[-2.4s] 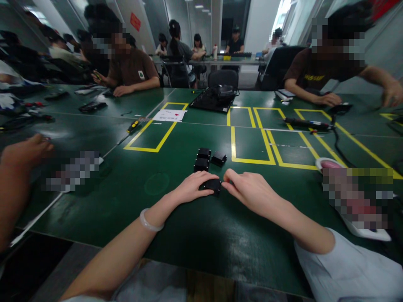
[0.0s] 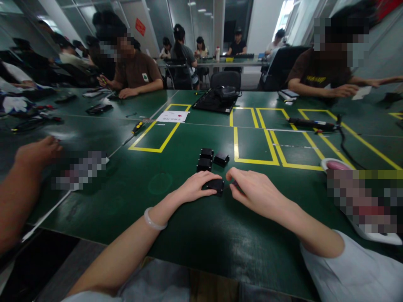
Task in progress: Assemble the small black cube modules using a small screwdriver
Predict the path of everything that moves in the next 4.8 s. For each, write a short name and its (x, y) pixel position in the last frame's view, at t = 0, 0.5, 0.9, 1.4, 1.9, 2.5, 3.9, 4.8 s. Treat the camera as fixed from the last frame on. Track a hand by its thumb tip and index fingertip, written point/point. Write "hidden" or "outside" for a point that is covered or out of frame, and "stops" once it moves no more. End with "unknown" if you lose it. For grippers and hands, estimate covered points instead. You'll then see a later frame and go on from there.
left hand: (217, 192)/(222, 179) (217, 192)/(222, 180) (217, 192)/(222, 180) (217, 192)/(222, 180) (217, 192)/(222, 179) (219, 194)/(223, 180) (224, 196)/(223, 185) (226, 200)/(224, 187)
right hand: (232, 185)/(230, 183) (232, 184)/(229, 183) (232, 185)/(230, 183) (233, 186)/(231, 183) (232, 185)/(230, 182) (232, 183)/(231, 182) (235, 176)/(236, 176) (233, 176)/(235, 175)

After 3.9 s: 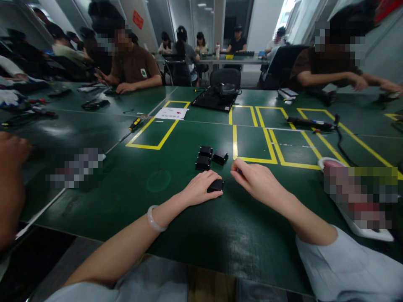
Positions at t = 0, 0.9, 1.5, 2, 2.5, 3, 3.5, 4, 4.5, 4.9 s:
right hand: (234, 173)/(235, 174) (232, 173)/(233, 172) (228, 175)/(232, 176) (230, 172)/(233, 171) (230, 173)/(228, 173) stops

